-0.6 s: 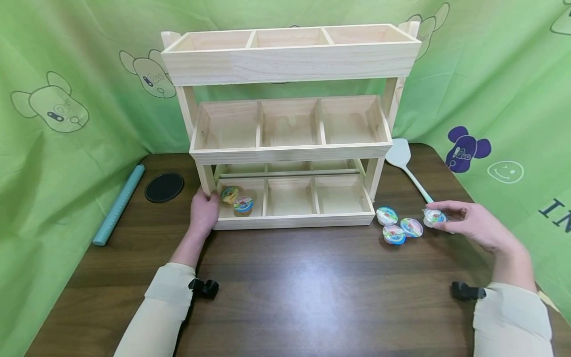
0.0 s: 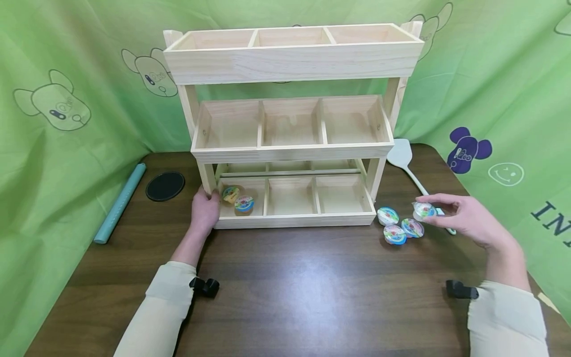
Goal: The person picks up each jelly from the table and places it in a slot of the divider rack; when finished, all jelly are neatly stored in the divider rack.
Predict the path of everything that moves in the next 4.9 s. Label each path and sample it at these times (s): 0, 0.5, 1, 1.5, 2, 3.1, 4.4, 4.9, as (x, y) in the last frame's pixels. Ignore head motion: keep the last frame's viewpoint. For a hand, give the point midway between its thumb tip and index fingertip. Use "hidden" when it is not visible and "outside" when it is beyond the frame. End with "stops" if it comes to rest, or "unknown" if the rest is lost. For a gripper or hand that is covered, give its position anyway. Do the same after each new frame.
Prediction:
small jelly cup with colorful lid: (424, 211) (393, 208) (378, 208) (351, 202) (330, 194) (297, 191) (278, 193) (277, 192)
right hand: (427, 211) (397, 208) (380, 208) (353, 203) (331, 197) (297, 193) (277, 194) (278, 192)

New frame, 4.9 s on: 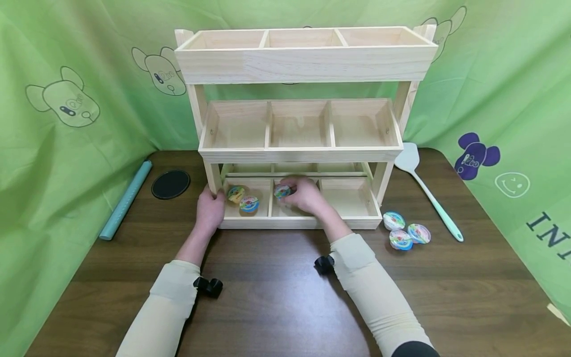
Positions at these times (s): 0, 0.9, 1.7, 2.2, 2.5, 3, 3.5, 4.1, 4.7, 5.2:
right hand: (284, 193) (295, 187) (313, 198) (338, 201) (357, 204) (383, 205) (409, 214) (420, 230) (421, 235) (423, 230)

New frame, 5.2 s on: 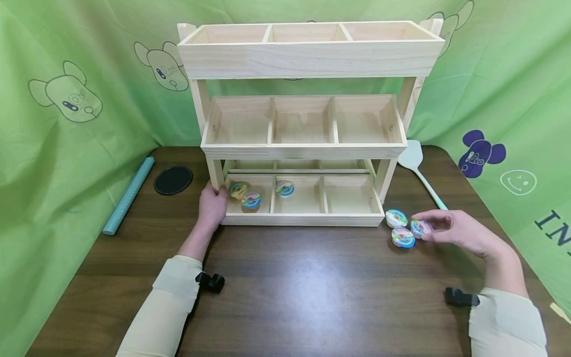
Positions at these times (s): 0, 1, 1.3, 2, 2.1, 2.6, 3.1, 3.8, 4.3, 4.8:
small jelly cup with pink lid: (421, 230) (411, 211) (390, 212) (378, 205) (373, 206) (363, 206) (347, 204) (330, 199) (316, 200) (307, 200)
right hand: (426, 228) (415, 212) (394, 212) (380, 206) (377, 206) (366, 208) (349, 207) (333, 201) (317, 203) (309, 202)

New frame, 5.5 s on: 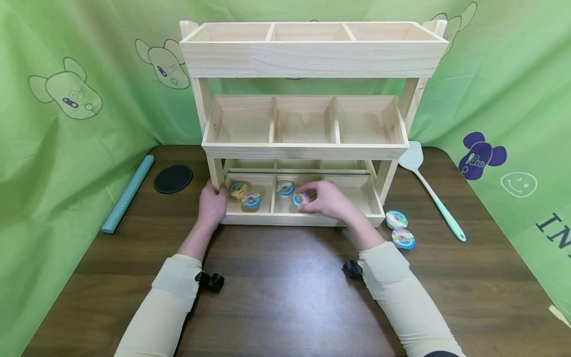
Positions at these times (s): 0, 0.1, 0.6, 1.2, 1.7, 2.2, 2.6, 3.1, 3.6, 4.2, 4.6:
right hand: (302, 202) (301, 202) (298, 203) (303, 201) (316, 190) (341, 193) (364, 201) (392, 206) (402, 214) (401, 219) (406, 216)

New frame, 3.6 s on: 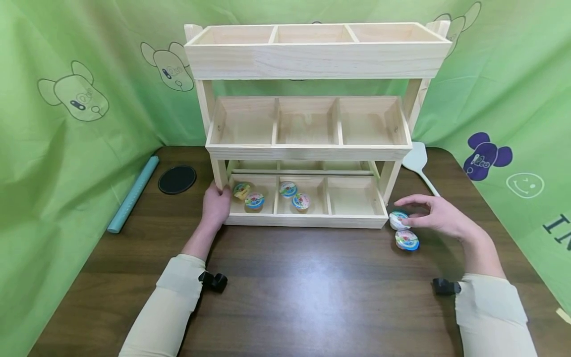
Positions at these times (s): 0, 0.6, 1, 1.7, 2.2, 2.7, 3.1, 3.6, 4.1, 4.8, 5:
small jelly cup with white and blue lid: (399, 220) (400, 221) (401, 218) (400, 216) (400, 215) (400, 217) (402, 214) (402, 209) (386, 206) (364, 197) (360, 196)
right hand: (406, 215) (405, 220) (409, 216) (406, 217) (404, 216) (403, 218) (406, 215) (405, 209) (389, 205) (367, 198) (363, 196)

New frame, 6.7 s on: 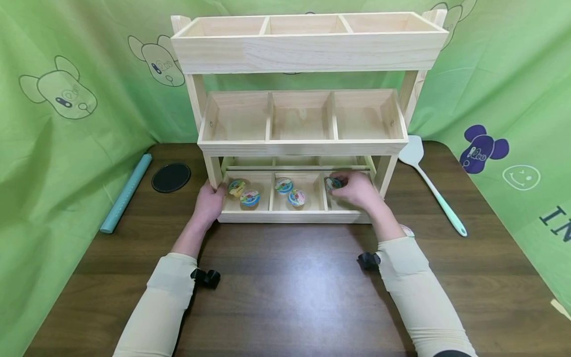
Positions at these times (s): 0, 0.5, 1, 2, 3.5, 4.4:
right hand: (335, 185) (341, 183) (343, 185) (371, 200) (407, 232) (406, 238)

